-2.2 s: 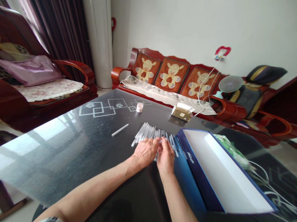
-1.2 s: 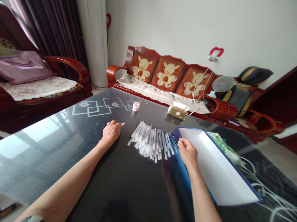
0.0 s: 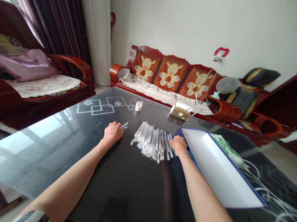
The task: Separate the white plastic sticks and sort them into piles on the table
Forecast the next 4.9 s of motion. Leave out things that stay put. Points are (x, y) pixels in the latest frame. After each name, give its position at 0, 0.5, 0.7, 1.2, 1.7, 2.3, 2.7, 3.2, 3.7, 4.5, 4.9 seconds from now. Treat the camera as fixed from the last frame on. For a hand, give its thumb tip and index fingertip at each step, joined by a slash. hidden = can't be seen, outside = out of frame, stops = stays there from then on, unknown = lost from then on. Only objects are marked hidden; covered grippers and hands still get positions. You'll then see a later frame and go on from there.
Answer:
white plastic stick: (174, 147) (172, 140) (165, 145) (159, 145) (148, 156) (149, 150) (149, 150) (148, 150) (155, 156) (146, 149) (148, 145)
left hand: (123, 129)/(121, 127) (123, 129)/(121, 126) (125, 128)/(123, 124) (151, 151)/(157, 145) (149, 157)/(144, 156) (150, 150)/(144, 150) (149, 150)/(144, 149) (148, 151)/(142, 149) (156, 159)/(151, 156) (146, 150)/(142, 148) (148, 146)/(144, 144)
right hand: (172, 141)/(173, 142) (171, 138)/(172, 138) (168, 141)/(170, 136) (165, 145)/(169, 139) (155, 155)/(154, 157) (155, 147)/(154, 150) (155, 147)/(154, 149) (153, 148)/(151, 149) (163, 156)/(162, 157) (153, 150)/(152, 152) (154, 146)/(154, 149)

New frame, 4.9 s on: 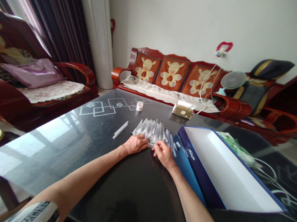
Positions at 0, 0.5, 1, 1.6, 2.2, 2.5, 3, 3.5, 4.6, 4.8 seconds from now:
white plastic stick: (149, 144) (150, 140) (151, 136) (163, 146) (162, 140) (161, 140) (143, 137) stops
left hand: (149, 146)/(146, 144) (151, 141)/(147, 140) (151, 137)/(148, 136) (165, 149)/(160, 147) (163, 140)/(158, 140) (161, 141)/(159, 139) (153, 143)/(153, 140) (153, 141)/(150, 140) stops
right hand: (155, 145)/(155, 148) (156, 140)/(156, 142) (157, 135)/(157, 138) (171, 148)/(171, 151) (168, 139)/(168, 141) (168, 138)/(167, 140) (157, 140)/(156, 144) (154, 141)/(155, 140) (156, 139)/(154, 142) (155, 140)/(155, 138)

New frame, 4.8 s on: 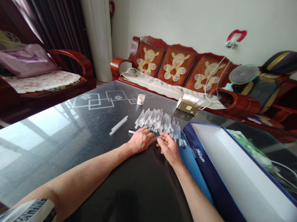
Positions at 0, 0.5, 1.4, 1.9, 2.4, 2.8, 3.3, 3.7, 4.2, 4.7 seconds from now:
white plastic stick: (142, 134) (142, 135) (142, 136) (138, 135) (139, 133) (149, 143) (159, 139) (152, 136) stops
left hand: (156, 139)/(152, 138) (156, 139)/(152, 138) (155, 140)/(155, 137) (155, 139)/(153, 138) (152, 136)/(155, 133) (159, 147)/(164, 145) (158, 148)/(165, 149) (156, 138)/(153, 136) (155, 137)/(152, 138) (156, 137)/(153, 141)
right hand: (159, 138)/(158, 136) (158, 139)/(158, 136) (161, 139)/(158, 137) (167, 139)/(167, 132) (186, 138)/(184, 137) (181, 136)/(179, 134) (172, 131)/(171, 131) (161, 134)/(161, 135) stops

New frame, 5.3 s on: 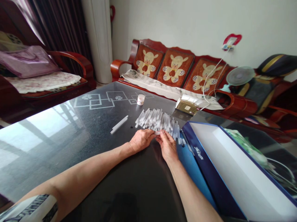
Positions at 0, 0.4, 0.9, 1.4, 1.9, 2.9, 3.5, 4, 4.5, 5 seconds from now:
white plastic stick: (154, 134) (154, 133) (154, 134) (146, 129) (120, 123) hidden (119, 126) stops
small black cap: (131, 127) (131, 127) (131, 127) (131, 127) (131, 127) (134, 126) (149, 136) hidden hidden hidden
left hand: (155, 135)/(153, 138) (156, 135)/(154, 138) (159, 135)/(155, 141) (154, 129)/(152, 134) (123, 116)/(121, 119) (134, 126)/(133, 126) (154, 136)/(151, 137) (149, 132)/(148, 136) stops
right hand: (161, 131)/(160, 131) (162, 131)/(160, 131) (162, 132)/(160, 133) (165, 132)/(163, 129) (162, 132)/(160, 129) (166, 134)/(163, 130) (149, 138)/(150, 135) (181, 136)/(178, 134) (180, 136)/(178, 133) (176, 134)/(175, 131)

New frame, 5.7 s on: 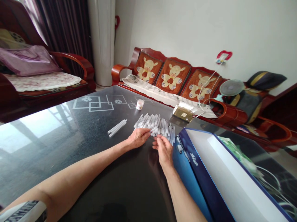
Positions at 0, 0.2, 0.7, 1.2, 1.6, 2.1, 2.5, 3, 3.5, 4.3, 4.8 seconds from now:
white plastic stick: (152, 131) (151, 135) (139, 136) (139, 135) (139, 134) (139, 134) (139, 135) (139, 135) (139, 134) (140, 136) (134, 134)
left hand: (150, 134)/(151, 137) (149, 137)/(150, 135) (152, 140)/(150, 138) (152, 138)/(149, 138) (151, 138)/(148, 137) (151, 138)/(148, 138) (151, 138)/(148, 138) (151, 138)/(148, 138) (149, 138)/(150, 137) (151, 141)/(153, 137) (149, 139)/(149, 138)
right hand: (157, 137)/(156, 135) (163, 135)/(160, 135) (156, 135)/(154, 140) (154, 138)/(154, 136) (154, 137)/(153, 136) (153, 138)/(153, 135) (154, 137)/(153, 137) (154, 137)/(152, 138) (178, 140)/(177, 137) (155, 139)/(154, 141) (156, 140)/(155, 137)

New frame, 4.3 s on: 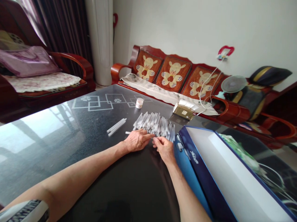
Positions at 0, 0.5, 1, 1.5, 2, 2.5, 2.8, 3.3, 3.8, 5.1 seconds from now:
white plastic stick: (139, 134) (133, 133) (140, 129) (142, 122) (149, 133) (150, 136) (150, 136) (151, 138) (145, 144) (124, 126)
left hand: (150, 140)/(153, 136) (148, 138)/(148, 137) (147, 134)/(152, 132) (149, 124)/(149, 123) (149, 133)/(148, 132) (151, 138)/(149, 138) (150, 137)/(149, 137) (153, 139)/(150, 140) (155, 139)/(151, 144) (129, 125)/(128, 127)
right hand: (154, 138)/(153, 140) (156, 139)/(154, 135) (182, 138)/(181, 140) (178, 137)/(176, 135) (164, 134)/(163, 135) (156, 135)/(155, 136) (156, 134)/(155, 135) (157, 134)/(155, 135) (158, 135)/(156, 135) (161, 134)/(158, 135)

